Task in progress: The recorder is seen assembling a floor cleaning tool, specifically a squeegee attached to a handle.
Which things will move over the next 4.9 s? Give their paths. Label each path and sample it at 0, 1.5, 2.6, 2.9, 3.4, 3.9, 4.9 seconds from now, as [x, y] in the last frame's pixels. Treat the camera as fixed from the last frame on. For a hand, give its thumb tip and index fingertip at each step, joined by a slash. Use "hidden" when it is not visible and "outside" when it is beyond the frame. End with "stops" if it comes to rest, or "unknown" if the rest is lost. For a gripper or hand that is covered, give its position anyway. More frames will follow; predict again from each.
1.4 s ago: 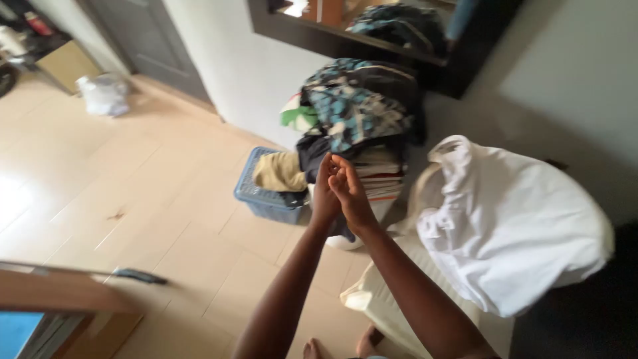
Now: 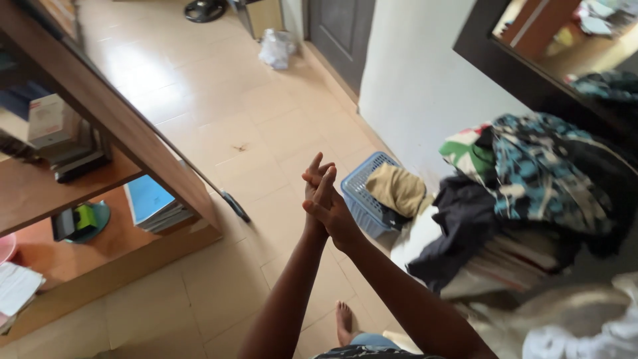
left hand: [334, 181]/[334, 167] [229, 142]/[222, 137] [142, 147]/[138, 139] [139, 140]/[134, 133] [136, 117]/[130, 113] [136, 100]/[118, 98] [138, 109]/[122, 105]
right hand: [305, 204]/[306, 176] [222, 142]/[216, 137] [137, 144]/[137, 141] [135, 138]/[135, 132] [124, 105]/[124, 101] [103, 86]/[106, 74] [99, 80]/[102, 77]

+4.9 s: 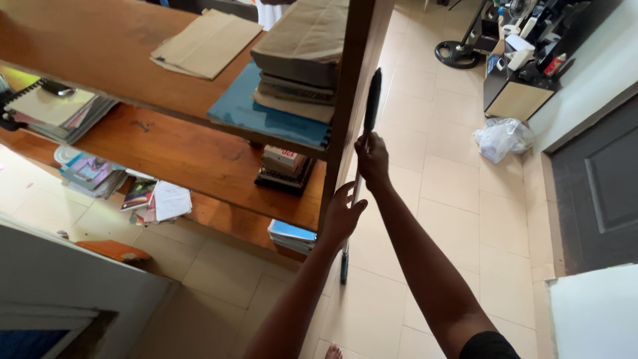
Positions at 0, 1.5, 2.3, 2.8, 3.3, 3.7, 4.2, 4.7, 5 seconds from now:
teal broom with long metal handle: [359, 175] [388, 273] [413, 295] [449, 334] outside outside outside [472, 347] [492, 348]
left hand: [367, 202]/[355, 182] [374, 304]/[374, 272] [399, 326]/[395, 318] outside outside outside outside outside/[476, 356] outside
right hand: [356, 143]/[360, 140] [379, 254]/[391, 264] [426, 311]/[476, 309] outside outside outside outside outside outside

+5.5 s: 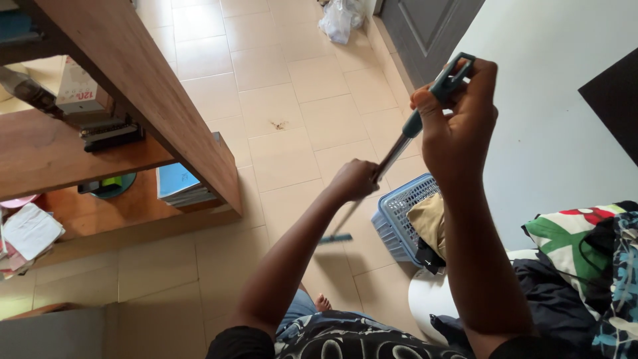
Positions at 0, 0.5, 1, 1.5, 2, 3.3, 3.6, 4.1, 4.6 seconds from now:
teal broom with long metal handle: [382, 170] [382, 161] [373, 125] [362, 102] [353, 92] [401, 58] [399, 53] [417, 34] [446, 45]
left hand: [377, 188]/[378, 180] [375, 183]/[381, 177] [369, 146]/[374, 141] [360, 125]/[366, 123] [353, 116]/[359, 113] [388, 91]/[393, 88] [384, 81]/[389, 79] [401, 67]/[403, 62] [433, 87]/[428, 83]
right hand: [417, 85]/[448, 78] [406, 86]/[425, 75] [407, 63]/[424, 51] [389, 43]/[403, 33] [375, 47]/[391, 39] outside outside outside outside

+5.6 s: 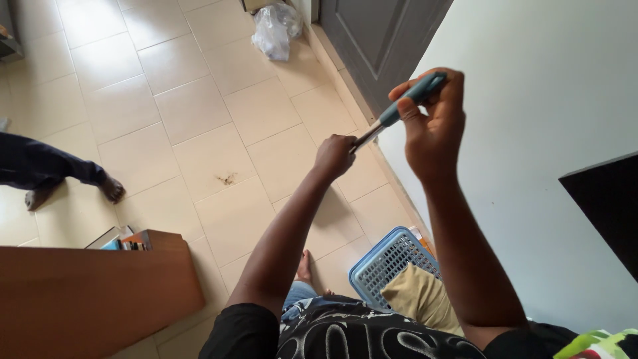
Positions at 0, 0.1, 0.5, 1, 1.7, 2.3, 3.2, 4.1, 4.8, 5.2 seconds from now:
teal broom with long metal handle: [357, 146] [348, 140] [331, 114] [350, 103] [362, 100] [362, 72] [431, 45] [409, 29] [351, 27] [333, 10]
left hand: [351, 154]/[355, 149] [343, 149]/[347, 144] [331, 130]/[333, 124] [357, 135]/[360, 126] [364, 128]/[369, 122] [353, 97]/[362, 92] [421, 89]/[420, 84] [393, 66]/[399, 57] [330, 56]/[339, 49] [318, 53]/[323, 51]
right hand: [397, 94]/[418, 87] [387, 91]/[406, 82] [368, 64]/[388, 52] [375, 0]/outside [388, 13]/outside outside outside outside outside outside

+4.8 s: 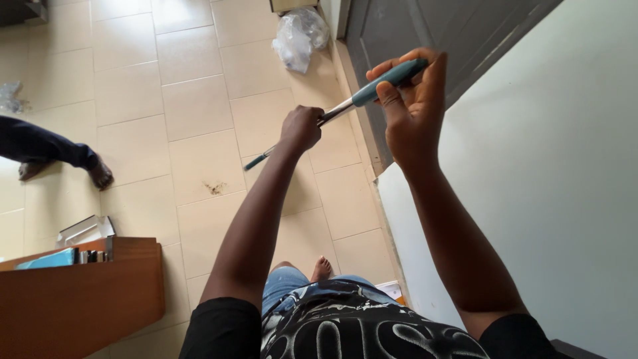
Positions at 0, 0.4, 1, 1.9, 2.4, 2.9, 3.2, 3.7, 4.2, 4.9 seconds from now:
teal broom with long metal handle: [324, 119] [286, 119] [242, 138] [173, 103] [146, 130] [147, 150] [132, 143] [127, 136] [115, 117] [148, 100]
left hand: [312, 125]/[324, 118] [287, 133]/[294, 130] [262, 156]/[264, 155] [205, 121]/[213, 113] [187, 150]/[192, 152] [181, 163]/[186, 164] [171, 155]/[177, 152] [164, 146]/[168, 140] [154, 126]/[157, 118] [181, 135]/[182, 133]
right hand: [380, 79]/[400, 64] [293, 51]/[312, 19] [188, 27]/[200, 18] [92, 37]/[113, 25] [28, 17]/outside [66, 70]/[69, 49] [36, 79]/[39, 56] [49, 113]/[38, 88] [28, 97]/[27, 69] outside

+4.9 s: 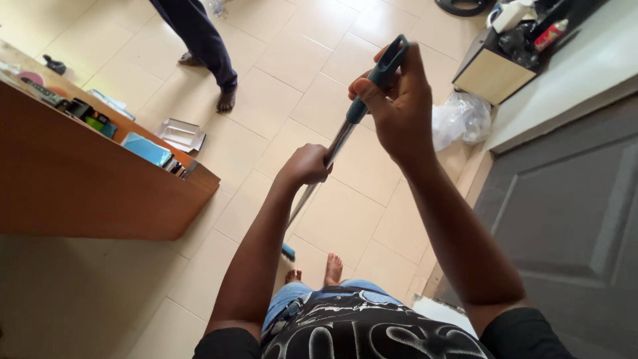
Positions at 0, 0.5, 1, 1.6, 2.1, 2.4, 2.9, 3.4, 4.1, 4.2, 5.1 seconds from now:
teal broom with long metal handle: [331, 155] [344, 140] [335, 131] [287, 125] [241, 128] [230, 116] [222, 101] [228, 96] [303, 124] [317, 138] [424, 174]
left hand: [321, 174]/[323, 173] [332, 154]/[338, 153] [325, 142]/[333, 140] [289, 145]/[292, 144] [248, 152]/[252, 148] [239, 137]/[248, 135] [245, 115]/[248, 114] [262, 107]/[261, 111] [323, 155]/[324, 142] [332, 166]/[335, 157] [411, 184]/[415, 177]
right hand: [356, 79]/[378, 63] [361, 85]/[380, 69] [337, 97]/[355, 77] [286, 46]/[311, 26] [225, 50]/[248, 37] [198, 46]/[218, 28] [168, 51]/[177, 31] [174, 65]/[176, 44] [303, 15]/outside [328, 27]/outside [498, 129]/[514, 116]

